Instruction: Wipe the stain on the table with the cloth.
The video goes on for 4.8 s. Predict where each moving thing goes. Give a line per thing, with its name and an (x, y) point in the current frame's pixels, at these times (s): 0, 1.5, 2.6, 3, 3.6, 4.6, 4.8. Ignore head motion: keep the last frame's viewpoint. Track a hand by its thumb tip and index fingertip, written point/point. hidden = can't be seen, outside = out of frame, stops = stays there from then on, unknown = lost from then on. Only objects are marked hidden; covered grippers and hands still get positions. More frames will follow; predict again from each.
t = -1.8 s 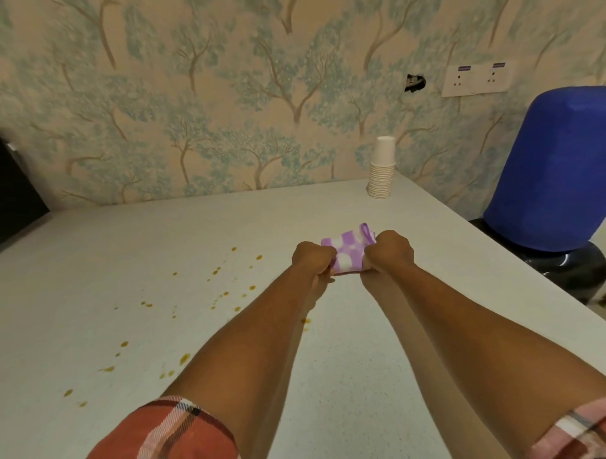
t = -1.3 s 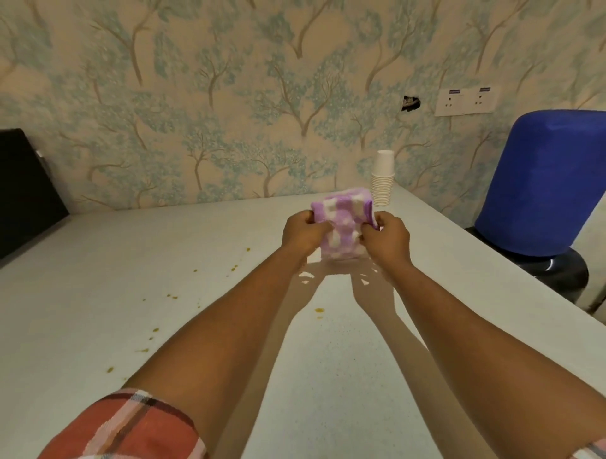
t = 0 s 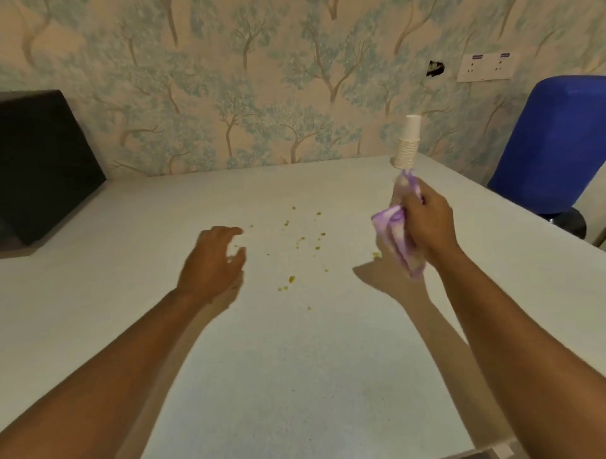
purple and white checkered cloth: (398, 227) (315, 265) (276, 274) (259, 258) (211, 306) (259, 230) (231, 251)
left hand: (241, 250)/(240, 231) (191, 279)/(183, 262) (183, 274)/(176, 259) (156, 285)/(145, 268) stops
right hand: (410, 187)/(401, 199) (301, 263)/(307, 244) (262, 274)/(271, 253) (246, 258)/(252, 243) (189, 302)/(205, 277) (247, 236)/(255, 225) (216, 255)/(221, 238)

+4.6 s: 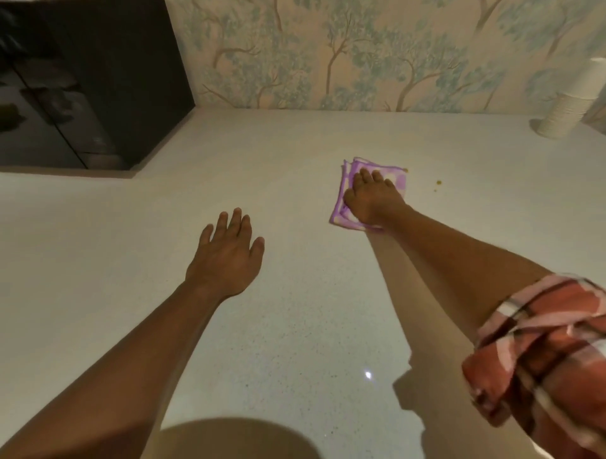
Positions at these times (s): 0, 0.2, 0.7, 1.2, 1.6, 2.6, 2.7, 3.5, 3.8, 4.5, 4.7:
purple and white checkered cloth: (369, 192) (337, 213) (364, 281) (467, 239) (467, 193) (425, 179) (405, 185) (363, 191) (344, 229) (355, 280) (372, 311)
left hand: (257, 239)/(243, 215) (257, 239)/(244, 216) (263, 230)/(247, 208) (280, 216)/(264, 197) (281, 217)/(267, 195) (278, 220)/(267, 196) (278, 220)/(267, 197) (281, 219)/(269, 198) stops
right hand: (353, 196)/(359, 184) (319, 214)/(322, 193) (343, 277)/(350, 245) (444, 236)/(457, 222) (453, 191)/(462, 190) (413, 178)/(415, 174) (396, 180)/(393, 188) (344, 189)/(349, 173) (323, 224)/(325, 200) (329, 274)/(333, 243) (352, 304)/(356, 268)

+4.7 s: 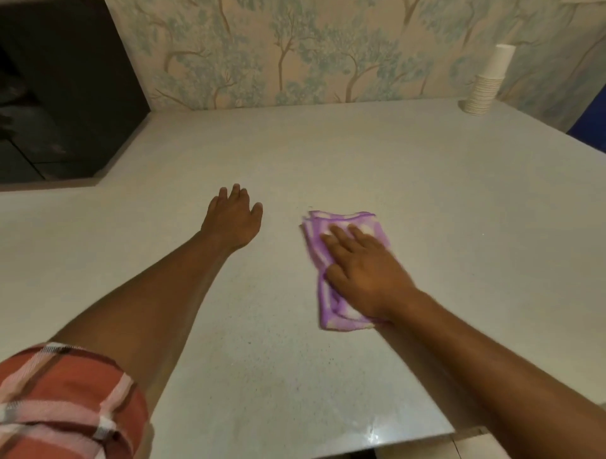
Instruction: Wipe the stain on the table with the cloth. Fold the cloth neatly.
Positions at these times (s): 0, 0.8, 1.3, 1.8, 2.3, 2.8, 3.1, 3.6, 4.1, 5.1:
purple and white checkered cloth: (348, 268) (326, 324) (323, 351) (342, 345) (380, 261) (422, 240) (445, 203) (343, 248) (389, 211) (439, 149)
left hand: (256, 205)/(239, 192) (250, 247)/(225, 230) (251, 251)/(229, 232) (252, 251)/(230, 231) (249, 249)/(232, 231) (273, 228)/(254, 212) (273, 230)/(254, 211) (269, 230)/(254, 211) (281, 222)/(270, 211) (371, 178)/(379, 161)
right hand: (331, 263)/(329, 235) (295, 326)/(294, 281) (301, 361)/(287, 308) (322, 354)/(303, 305) (356, 258)/(360, 231) (401, 237)/(406, 221) (422, 203)/(425, 199) (330, 239)/(313, 228) (400, 187)/(378, 176) (458, 157)/(474, 123)

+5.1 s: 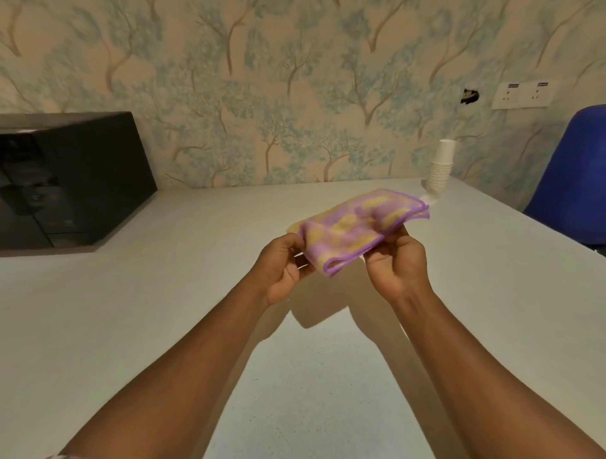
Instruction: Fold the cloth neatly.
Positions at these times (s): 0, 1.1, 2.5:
purple and white checkered cloth: (358, 227) (338, 243) (433, 213)
left hand: (306, 249)/(315, 236) (347, 231)/(355, 226) (416, 205)/(412, 207)
right hand: (374, 233)/(381, 208) (341, 245)/(334, 222) (451, 213)/(458, 222)

